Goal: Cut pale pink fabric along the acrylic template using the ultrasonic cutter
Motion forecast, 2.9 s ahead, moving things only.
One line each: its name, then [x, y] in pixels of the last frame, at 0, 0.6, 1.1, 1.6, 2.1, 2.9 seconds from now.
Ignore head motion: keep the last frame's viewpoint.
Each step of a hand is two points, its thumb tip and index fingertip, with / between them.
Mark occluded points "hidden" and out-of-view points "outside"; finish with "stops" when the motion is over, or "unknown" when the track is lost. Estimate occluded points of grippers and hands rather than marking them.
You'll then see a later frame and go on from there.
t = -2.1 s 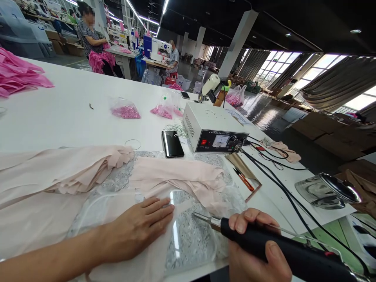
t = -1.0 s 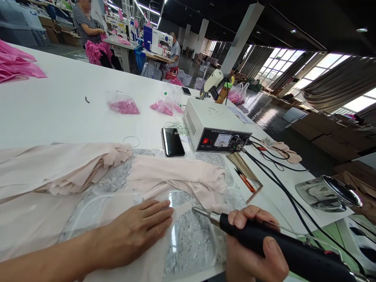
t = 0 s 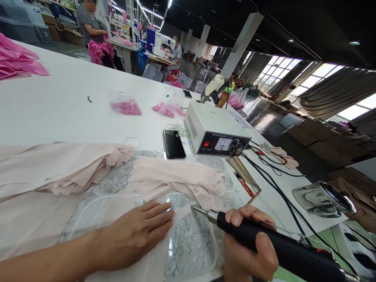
black handheld ultrasonic cutter: [277, 245] [271, 241] [262, 238] [268, 243] [265, 243] [273, 255]
single pale pink fabric piece: [140, 248] [139, 252] [138, 255] [139, 255] [138, 257] [128, 259]
left hand: [163, 232]/[176, 226] [164, 233]/[174, 227] [165, 232]/[174, 227] [165, 232]/[174, 227] [166, 232]/[174, 227] [156, 267]/[167, 250]
right hand: [261, 235]/[254, 220] [257, 232]/[251, 219] [247, 228]/[241, 217] [256, 233]/[247, 220] [253, 233]/[244, 226] [262, 243]/[256, 230]

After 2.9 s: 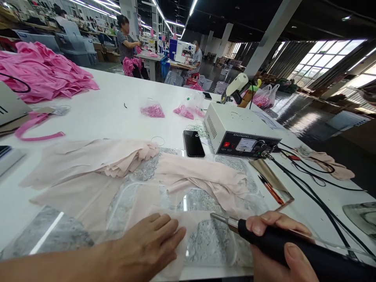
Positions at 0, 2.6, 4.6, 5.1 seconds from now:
black handheld ultrasonic cutter: [300, 254] outside hidden hidden
single pale pink fabric piece: [156, 231] [160, 208] [160, 211] [159, 207]
left hand: [178, 243]/[188, 232] [190, 269]/[206, 235] [201, 277]/[215, 239] [193, 272]/[207, 233]
right hand: [287, 240]/[280, 228] outside unknown

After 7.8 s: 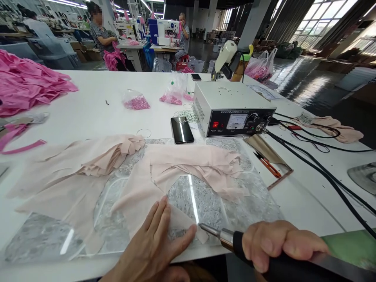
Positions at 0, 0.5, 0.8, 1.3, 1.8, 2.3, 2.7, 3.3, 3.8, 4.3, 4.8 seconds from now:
black handheld ultrasonic cutter: hidden hidden hidden [247, 238] [242, 232] [225, 224] [232, 220] [231, 219] [240, 216] outside [333, 252]
single pale pink fabric piece: [146, 204] [147, 206] [148, 206] [147, 206] [147, 206] [148, 206] [143, 206] [142, 205] [142, 204] [145, 215] [156, 212]
left hand: [183, 281]/[198, 224] outside/[196, 224] outside/[197, 224] outside/[195, 224] [195, 281]/[194, 225] [194, 268]/[195, 224] [193, 267]/[195, 224] [190, 264]/[195, 224] [187, 267]/[192, 225] [144, 221]/[162, 218] [178, 226]/[188, 220]

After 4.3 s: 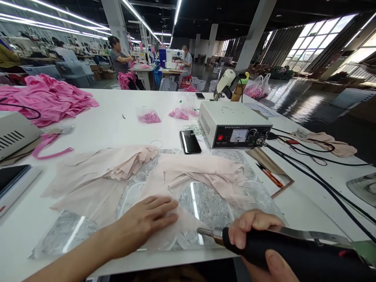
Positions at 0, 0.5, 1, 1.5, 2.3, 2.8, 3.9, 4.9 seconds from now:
black handheld ultrasonic cutter: [291, 251] [322, 236] outside outside outside outside outside [337, 279]
single pale pink fabric piece: [163, 215] [172, 214] [181, 207] [177, 211] [175, 211] [175, 210] [175, 213] [176, 215]
left hand: [161, 221]/[178, 218] [192, 228]/[201, 222] [200, 214]/[209, 216] [204, 226]/[209, 217] [206, 221]/[210, 221] [205, 221]/[210, 219] [207, 218]/[207, 225] [205, 221]/[215, 224]
right hand: [271, 245]/[258, 230] [293, 218]/[283, 204] [329, 266]/[308, 239] [325, 275]/[304, 247] [325, 275]/[306, 248] [322, 270]/[303, 243] [323, 275]/[302, 246] [323, 273]/[302, 246]

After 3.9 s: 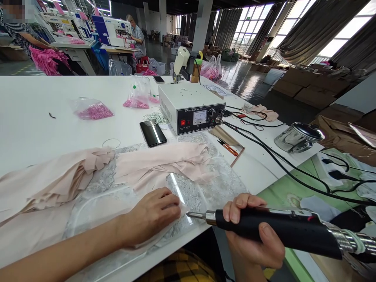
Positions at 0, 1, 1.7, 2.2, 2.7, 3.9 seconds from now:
black handheld ultrasonic cutter: [279, 226] [273, 224] [275, 224] [271, 223] [267, 224] [281, 231]
single pale pink fabric piece: [144, 219] [145, 221] [145, 222] [145, 223] [145, 224] [158, 215]
left hand: [179, 210]/[180, 216] [177, 214]/[188, 212] [176, 214]/[188, 211] [176, 215]/[187, 213] [176, 214]/[187, 213] [166, 214]/[183, 209]
right hand: [265, 225]/[251, 207] [265, 223]/[251, 207] [269, 225]/[255, 209] [263, 220]/[251, 206] [255, 220]/[246, 213] [253, 224]/[244, 211]

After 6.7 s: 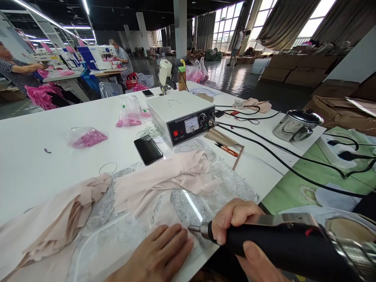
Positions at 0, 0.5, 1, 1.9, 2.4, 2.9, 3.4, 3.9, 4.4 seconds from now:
black handheld ultrasonic cutter: [282, 244] [292, 256] [278, 246] [256, 233] [245, 224] [255, 232] [266, 241] [249, 233] [250, 209]
single pale pink fabric piece: [167, 239] [170, 247] [165, 251] [167, 250] [168, 248] [171, 254] [172, 252] [171, 254] [169, 255]
left hand: [179, 264]/[193, 242] [169, 250]/[184, 236] [170, 250]/[183, 238] [168, 249]/[181, 239] [170, 250]/[181, 239] [162, 249]/[178, 235] [163, 247]/[177, 233] [163, 249]/[176, 238] [162, 252]/[176, 242]
right hand: [247, 241]/[238, 231] [253, 240]/[240, 236] [242, 243]/[230, 226] [222, 230]/[215, 217] [211, 220]/[206, 212] unknown

